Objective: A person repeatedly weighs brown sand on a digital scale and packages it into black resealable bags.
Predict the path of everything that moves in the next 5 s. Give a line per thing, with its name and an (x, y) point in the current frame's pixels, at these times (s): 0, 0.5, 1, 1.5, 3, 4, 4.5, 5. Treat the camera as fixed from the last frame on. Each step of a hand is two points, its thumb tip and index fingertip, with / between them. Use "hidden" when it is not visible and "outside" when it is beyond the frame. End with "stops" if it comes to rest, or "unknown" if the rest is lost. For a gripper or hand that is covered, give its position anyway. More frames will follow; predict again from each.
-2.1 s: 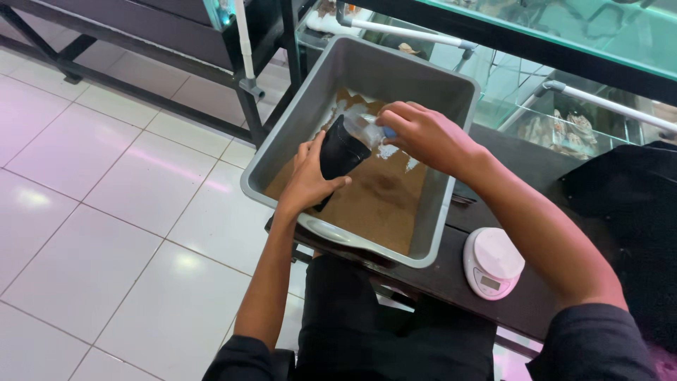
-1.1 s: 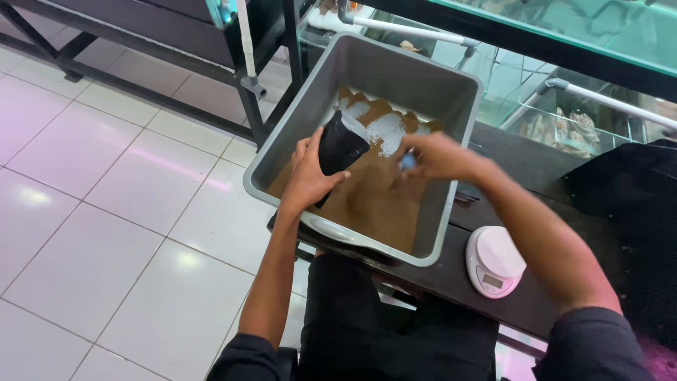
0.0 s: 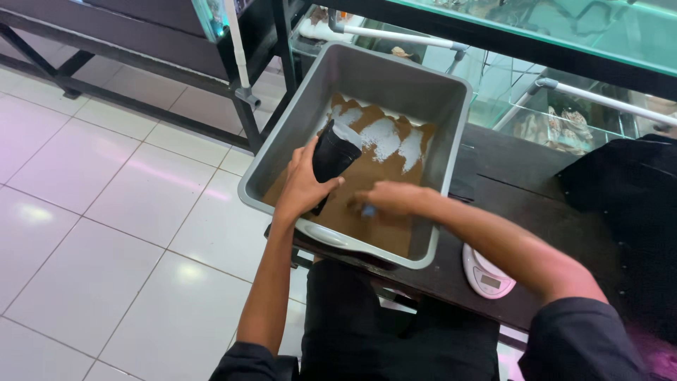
clear plastic bottle scoop with blue cap: (362, 205) (405, 144) (365, 131) (356, 213) (375, 223) (363, 115) (360, 216) (403, 150)
right hand: (381, 217)/(374, 214) (412, 155)/(412, 136) (398, 131)/(387, 126) (364, 229)/(359, 217) (389, 234)/(377, 225) (393, 120)/(386, 110) (378, 222)/(373, 219) (411, 163)/(410, 140)

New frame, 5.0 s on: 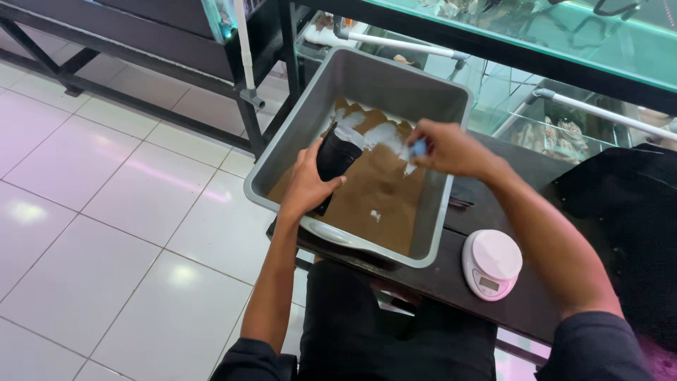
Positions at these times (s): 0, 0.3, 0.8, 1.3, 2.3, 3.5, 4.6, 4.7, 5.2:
clear plastic bottle scoop with blue cap: (405, 151) (377, 128) (392, 175) (380, 203) stops
black resealable pouch: (337, 158) (339, 163) (337, 158) (384, 133) (553, 271) (585, 307) (533, 248) (523, 244) (510, 246)
left hand: (346, 181)/(321, 140) (349, 185)/(327, 140) (348, 178)/(326, 132) (406, 163)/(363, 113) (553, 268)/(557, 240) (567, 292)/(567, 268) (507, 236)/(508, 232) (499, 233)/(500, 229) (460, 228)/(464, 223)
right hand: (413, 163)/(412, 141) (395, 135)/(390, 123) (395, 182)/(390, 164) (376, 193)/(403, 132) (561, 305)/(546, 287) (600, 338)/(598, 312) (538, 263)/(537, 256) (528, 261)/(527, 253) (556, 275)/(543, 257)

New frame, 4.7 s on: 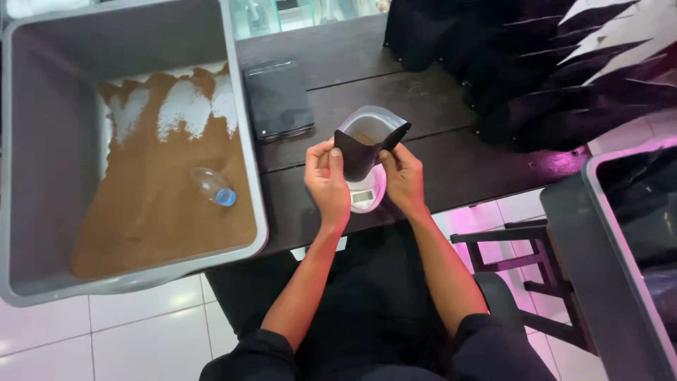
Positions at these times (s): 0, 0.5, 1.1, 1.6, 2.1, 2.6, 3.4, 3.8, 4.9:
black resealable pouch: (367, 143) (360, 149) (360, 149) (362, 140) (314, 133) (278, 156) (265, 156) (282, 147) (364, 143)
left hand: (333, 151)/(333, 146) (307, 161)/(309, 154) (305, 160)/(306, 156) (333, 153)/(335, 148) (304, 156)/(307, 155) (298, 172)/(273, 157) (294, 168)/(274, 155) (290, 173)/(277, 159) (307, 161)/(310, 147)
right hand: (384, 153)/(379, 146) (411, 152)/(398, 138) (397, 154)/(397, 140) (382, 155)/(383, 156) (335, 178)/(370, 128) (312, 175)/(304, 128) (305, 172)/(278, 129) (316, 174)/(325, 133) (416, 149)/(408, 135)

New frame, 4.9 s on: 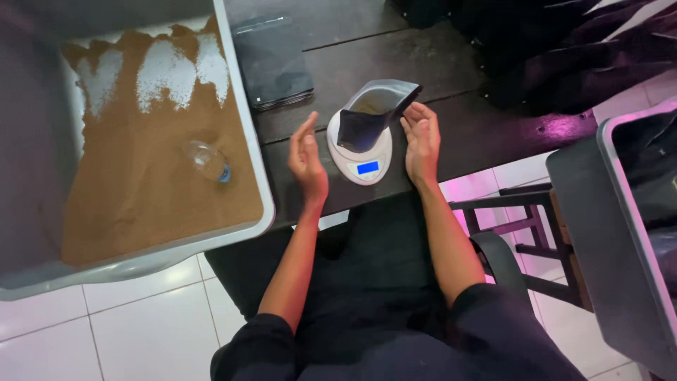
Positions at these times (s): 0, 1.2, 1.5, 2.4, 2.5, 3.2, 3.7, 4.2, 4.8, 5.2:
black resealable pouch: (370, 114) (370, 114) (378, 116) (450, 135) (450, 136) (447, 140) (448, 145) (447, 148) stops
left hand: (309, 136)/(312, 120) (339, 135)/(328, 117) (350, 126)/(348, 116) (432, 155)/(434, 109) (438, 163)/(439, 110) (448, 142)/(440, 138) (452, 140)/(451, 130) (454, 139)/(450, 137) (438, 133)/(442, 129) (439, 137)/(450, 128)
right hand: (426, 119)/(415, 104) (398, 126)/(400, 109) (408, 119)/(409, 117) (443, 157)/(475, 122) (434, 161)/(473, 116) (447, 140)/(452, 137) (451, 137)/(457, 133) (453, 135)/(458, 135) (459, 141)/(463, 140) (467, 147)/(470, 145)

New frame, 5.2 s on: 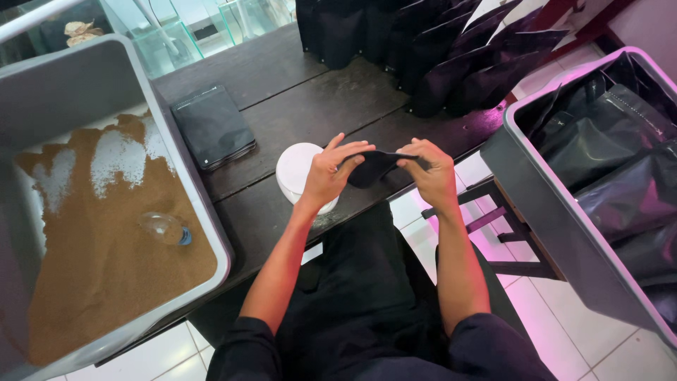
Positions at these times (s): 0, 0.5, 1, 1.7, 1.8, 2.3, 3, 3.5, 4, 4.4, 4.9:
black resealable pouch: (377, 167) (376, 170) (367, 120) (356, 56) (357, 53) (370, 40) (344, 46) hidden hidden hidden hidden
black resealable pouch: (214, 126) (214, 126) (214, 126) (214, 126) (214, 126) (214, 126) (214, 126) (214, 126) (215, 117) (256, 114) (274, 120)
left hand: (367, 156)/(373, 147) (374, 172)/(367, 139) (367, 125)/(360, 100) (353, 74)/(337, 55) (353, 68)/(339, 50) (367, 60)/(352, 42) (315, 96)/(304, 84) (263, 161)/(258, 152) (262, 189)/(258, 180) (254, 179)/(224, 172) (267, 148)/(261, 140)
right hand: (395, 159)/(398, 156) (371, 186)/(386, 141) (364, 138)/(376, 104) (360, 87)/(376, 61) (364, 84)/(376, 66) (367, 86)/(372, 73) (356, 94)/(356, 85) (254, 134)/(238, 115) (226, 136)/(230, 137) (292, 78)/(291, 94) (294, 134)/(289, 116)

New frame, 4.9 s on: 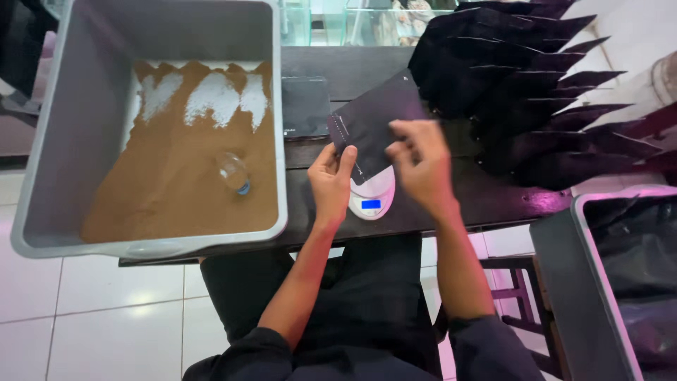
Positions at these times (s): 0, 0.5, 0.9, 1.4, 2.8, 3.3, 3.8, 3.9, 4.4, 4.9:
black resealable pouch: (376, 124) (358, 147) (360, 141) (363, 146) (357, 126) (373, 138) (354, 136) (360, 128) (375, 139) (385, 152)
left hand: (355, 145)/(354, 136) (363, 163)/(362, 142) (365, 166)/(360, 145) (371, 162)/(365, 148) (373, 165)/(368, 169) (366, 172)/(364, 173) (383, 173)/(370, 181) (384, 176)/(375, 179) (339, 134)/(318, 107) (338, 127)/(333, 116)
right hand: (389, 143)/(393, 126) (358, 180)/(365, 143) (358, 182)/(365, 148) (366, 181)/(372, 150) (383, 166)/(376, 163) (403, 160)/(402, 155) (394, 173)/(385, 172) (395, 186)/(381, 176) (412, 177)/(398, 159) (416, 197)/(402, 179)

